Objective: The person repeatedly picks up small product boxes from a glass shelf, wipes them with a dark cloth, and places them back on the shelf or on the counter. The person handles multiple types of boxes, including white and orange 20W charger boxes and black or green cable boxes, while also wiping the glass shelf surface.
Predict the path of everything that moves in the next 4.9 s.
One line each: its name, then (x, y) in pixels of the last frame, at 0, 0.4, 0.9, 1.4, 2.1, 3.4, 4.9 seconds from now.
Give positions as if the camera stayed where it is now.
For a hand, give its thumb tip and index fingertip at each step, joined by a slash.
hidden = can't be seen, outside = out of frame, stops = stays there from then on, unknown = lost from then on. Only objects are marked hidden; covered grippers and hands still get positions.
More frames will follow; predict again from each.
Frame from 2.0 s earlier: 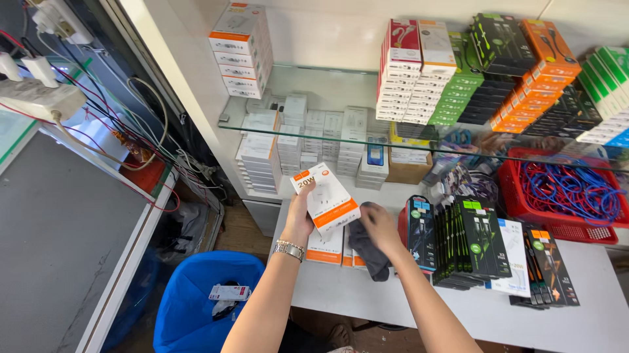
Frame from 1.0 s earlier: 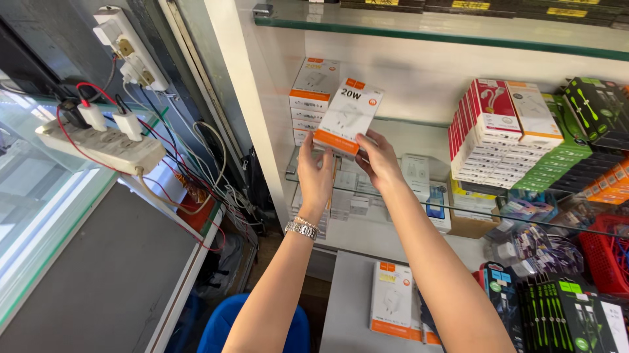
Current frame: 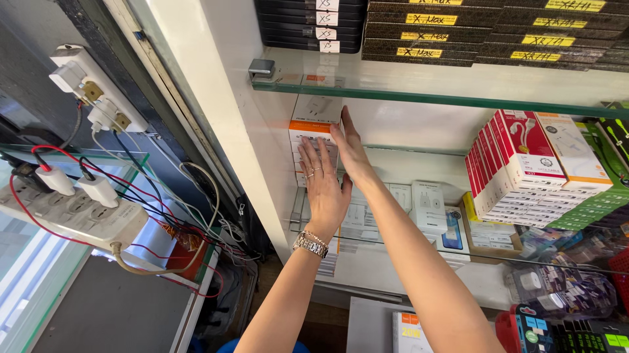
white and orange 20W charger box: outside outside outside outside (475, 322) outside (458, 343)
dark gray cloth: (459, 351) (459, 351) (459, 351) (454, 346) (459, 335) (482, 318) (454, 352)
left hand: (346, 177)/(317, 140) (346, 188)/(323, 152) (409, 259)/(406, 248) (449, 314)/(429, 298) (470, 312)/(463, 312) outside/(492, 336) (446, 339)/(427, 312)
right hand: (332, 124)/(345, 108) (352, 136)/(356, 120) (424, 243)/(408, 236) outside/(470, 315) outside/(503, 317) (552, 330)/(545, 305) (487, 350)/(473, 329)

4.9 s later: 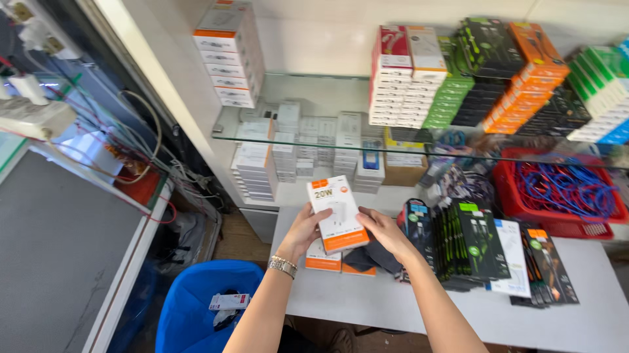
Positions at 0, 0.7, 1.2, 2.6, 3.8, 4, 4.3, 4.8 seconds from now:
white and orange 20W charger box: (337, 213) (244, 108) (197, 30) outside (226, 29) (226, 29) (226, 29) hidden
white and orange 20W charger box: (321, 251) (321, 251) (321, 251) (321, 251) (321, 251) (321, 251) (321, 251) (328, 228)
dark gray cloth: (374, 257) (374, 257) (374, 257) (374, 257) (374, 257) (374, 257) (358, 246) (363, 236)
left hand: (329, 211)/(325, 201) (237, 125)/(235, 118) (204, 66)/(195, 55) (229, 64)/(203, 32) (343, 175)/(346, 165) (353, 193)/(357, 183) (342, 217)/(333, 202) (344, 236)/(306, 208)
right hand: (360, 217)/(359, 211) (271, 123)/(273, 123) (239, 51)/(253, 51) (229, 56)/(234, 24) (350, 176)/(353, 163) (365, 194)/(366, 182) (362, 255)/(363, 213) (367, 232)/(372, 219)

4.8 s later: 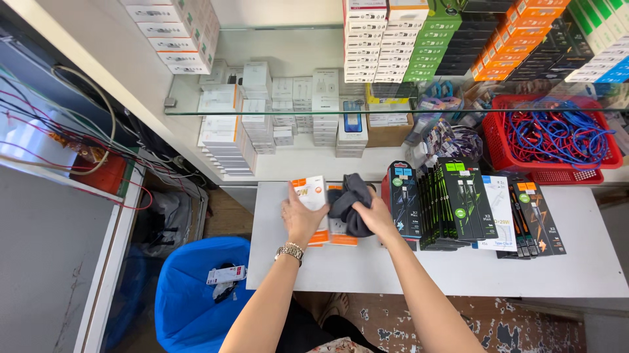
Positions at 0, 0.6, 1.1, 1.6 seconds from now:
white and orange 20W charger box: (312, 203) (314, 204) (325, 202) (324, 195)
dark gray cloth: (351, 205) (341, 206) (362, 196) (345, 200)
left hand: (329, 210)/(287, 184) (309, 181)/(316, 180) (332, 207)/(324, 188) (334, 199)/(325, 183)
right hand: (353, 204)/(358, 188) (318, 225)/(329, 190) (354, 189)/(360, 173) (342, 195)/(351, 174)

